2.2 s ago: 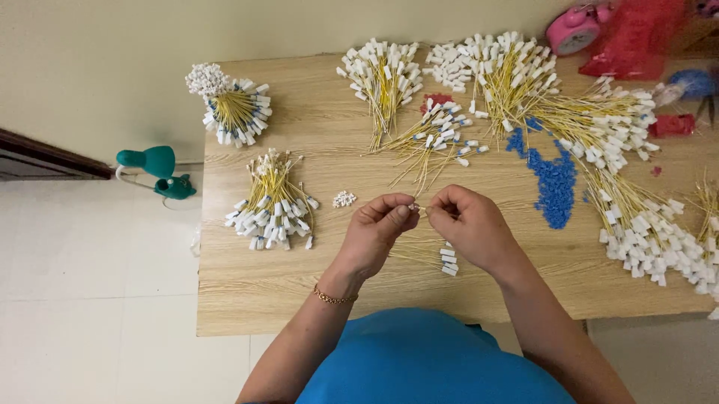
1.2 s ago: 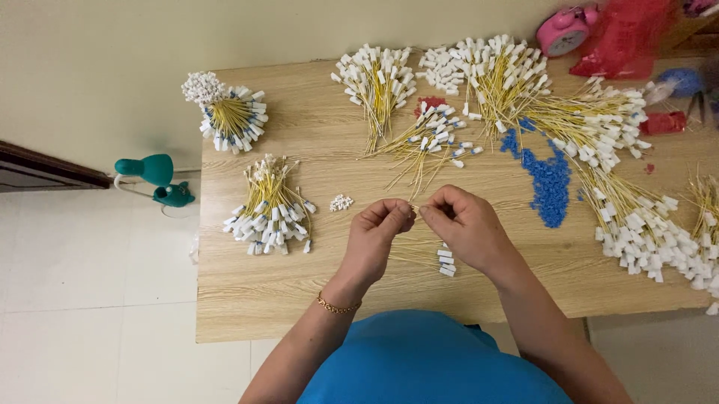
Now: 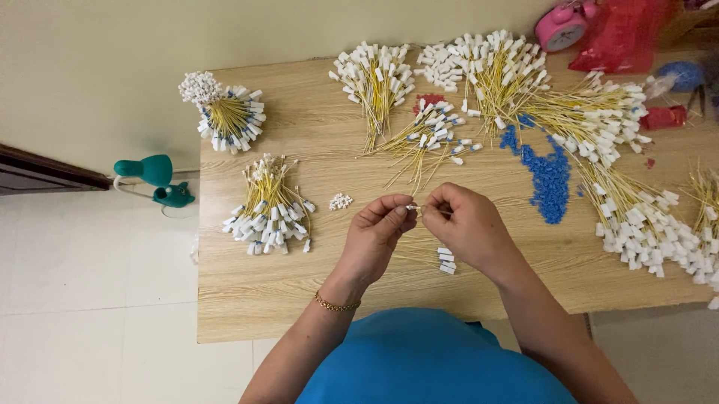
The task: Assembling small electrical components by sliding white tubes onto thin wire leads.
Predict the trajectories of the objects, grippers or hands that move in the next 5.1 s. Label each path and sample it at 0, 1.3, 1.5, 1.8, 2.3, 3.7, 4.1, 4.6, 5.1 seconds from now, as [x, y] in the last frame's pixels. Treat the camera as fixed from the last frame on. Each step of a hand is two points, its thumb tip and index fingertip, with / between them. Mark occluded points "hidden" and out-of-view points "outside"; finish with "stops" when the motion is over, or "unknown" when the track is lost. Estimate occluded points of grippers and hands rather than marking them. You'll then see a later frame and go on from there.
yellow wire lead with white and blue connector: [440, 212] [436, 213] [436, 211] [434, 212] [415, 224] [406, 222] stops
yellow wire lead with white and blue connector: [448, 154] [448, 154] [448, 154] [448, 154] [448, 154] [432, 194] [435, 193] [443, 204] [442, 205]
left hand: [400, 210]/[407, 201] [396, 207]/[404, 199] [399, 210]/[405, 202] [404, 211]/[410, 203] [385, 236]/[388, 233] [435, 199]/[432, 193] [406, 203]/[407, 205] [396, 203]/[405, 200] [402, 206]/[409, 202]
right hand: [426, 212]/[431, 214] [419, 215]/[427, 213] [420, 214]/[429, 212] [418, 212]/[426, 210] [432, 216]/[435, 222] [451, 200]/[453, 189] [447, 205]/[446, 179] [425, 205]/[425, 204] [425, 205]/[423, 208]

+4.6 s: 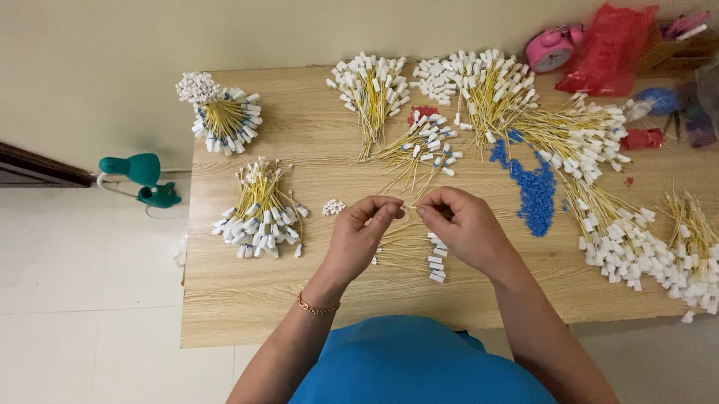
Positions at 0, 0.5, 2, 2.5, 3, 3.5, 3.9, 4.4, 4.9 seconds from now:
yellow wire lead with white and blue connector: [438, 211] [437, 212] [422, 228] [429, 220] [433, 217] [437, 222] [438, 222] [434, 221] [403, 228]
left hand: [393, 209]/[401, 207] [398, 212]/[404, 209] [346, 217]/[346, 208] [370, 202]/[369, 202] [386, 208]/[394, 202] [391, 212]/[400, 209] [392, 214]/[401, 211] [396, 217]/[404, 214] [384, 232]/[387, 231]
right hand: [421, 212]/[421, 211] [421, 212]/[419, 215] [408, 232]/[414, 238] [415, 221]/[417, 227] [419, 220]/[422, 223] [420, 222]/[425, 223] [418, 222]/[425, 222] [416, 222]/[422, 223] [405, 227]/[409, 228]

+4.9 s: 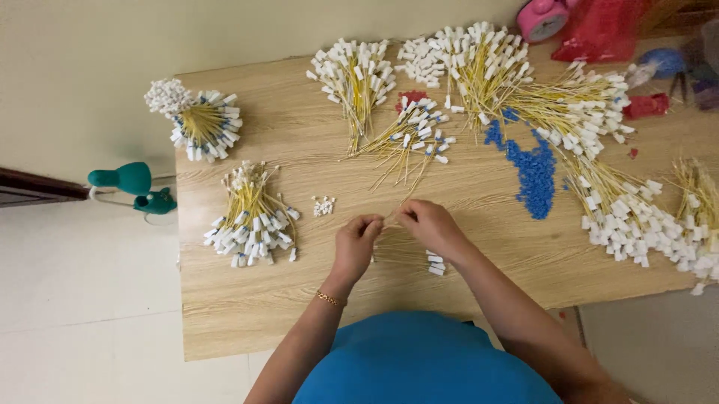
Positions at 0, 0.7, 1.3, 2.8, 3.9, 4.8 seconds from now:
yellow wire lead with white and blue connector: [421, 173] [423, 174] [397, 192] [426, 219] [419, 218] [427, 219]
left hand: [377, 223]/[381, 220] [368, 232]/[367, 228] [407, 201]/[393, 170] [383, 211]/[389, 208] [386, 210]/[391, 215] [314, 200]/[314, 201]
right hand: [398, 217]/[403, 217] [441, 166]/[447, 161] [444, 187]/[449, 178] [411, 215]/[414, 213] [403, 215]/[405, 216] [414, 220]/[418, 223]

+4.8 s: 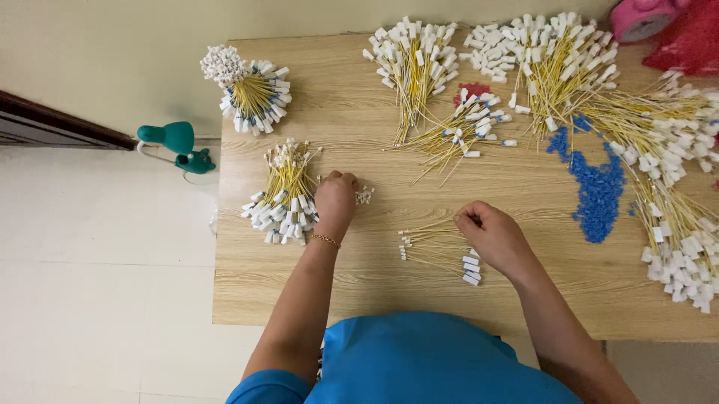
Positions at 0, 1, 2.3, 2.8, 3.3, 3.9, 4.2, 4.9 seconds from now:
yellow wire lead with white and blue connector: [474, 221] [493, 233] [493, 235] [486, 231] [447, 223] stops
yellow wire lead with white and blue connector: [453, 168] [453, 168] [453, 168] [453, 168] [453, 168] [458, 177] [466, 164] [501, 208]
left hand: [353, 184]/[353, 185] [440, 221]/[444, 213] [444, 221]/[454, 215] [439, 219]/[447, 212] [426, 227]/[429, 225] [411, 236]/[412, 226] [437, 208]/[434, 187] [448, 222]/[449, 224]
right hand: [458, 220]/[460, 224] [465, 224]/[466, 225] [463, 229]/[472, 227] [459, 224]/[462, 226] [444, 221]/[450, 224] [469, 171]/[475, 166] [492, 168]/[495, 166] [561, 194]/[547, 196]

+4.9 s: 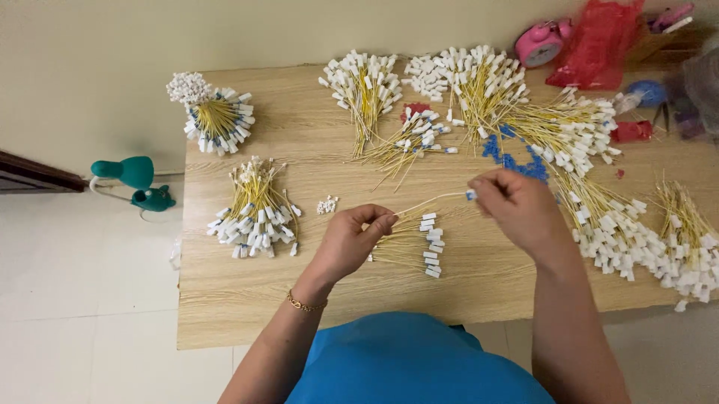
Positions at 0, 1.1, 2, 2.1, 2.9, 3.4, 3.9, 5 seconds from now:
yellow wire lead with white and blue connector: [430, 200] [421, 215] [404, 225] [408, 222] [420, 214] [424, 220] stops
left hand: [392, 219]/[394, 222] [388, 215]/[393, 212] [376, 228]/[379, 229] [350, 212]/[347, 210] [355, 206]/[352, 205] [389, 223]/[395, 216] [388, 219]/[395, 217] [389, 216]/[395, 218]
right hand: [477, 186]/[469, 190] [411, 216]/[409, 215] [395, 232]/[398, 233] [401, 230]/[404, 230] [407, 222]/[409, 225] stops

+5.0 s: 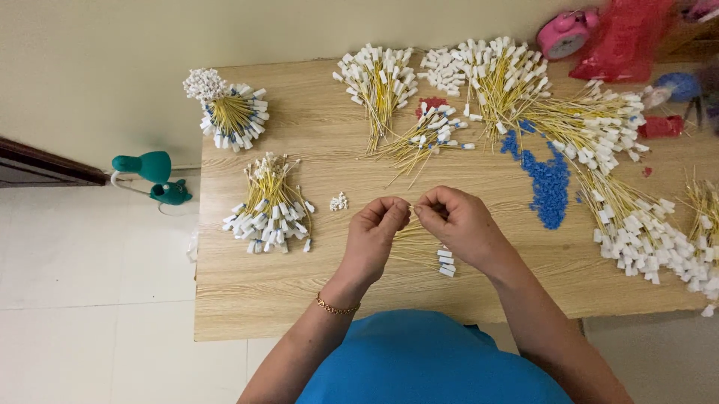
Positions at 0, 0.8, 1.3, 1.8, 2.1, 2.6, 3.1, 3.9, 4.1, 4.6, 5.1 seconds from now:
yellow wire lead with white and blue connector: [439, 210] [442, 211] [442, 213] [439, 215] [440, 216] [440, 216] [440, 216] [405, 232] stops
yellow wire lead with white and blue connector: [440, 147] [440, 147] [440, 147] [440, 147] [440, 147] [440, 147] [440, 147] [440, 147] [437, 149] [428, 155] [413, 158]
left hand: [401, 206]/[407, 209] [398, 210]/[407, 202] [400, 211]/[407, 202] [400, 212]/[400, 196] [399, 211]/[401, 197] [400, 213]/[403, 198] [405, 215]/[405, 200] [384, 243]/[385, 236] [381, 247]/[381, 243] [381, 245]/[381, 238] [401, 199]/[394, 173]
right hand: [419, 211]/[420, 213] [424, 211]/[427, 214] [423, 213]/[426, 214] [421, 217]/[427, 215] [421, 215]/[426, 215] [421, 215]/[425, 215] [421, 217]/[427, 220] [419, 218]/[425, 219] [435, 171]/[440, 170] [436, 169]/[433, 160] [434, 183]/[442, 175]

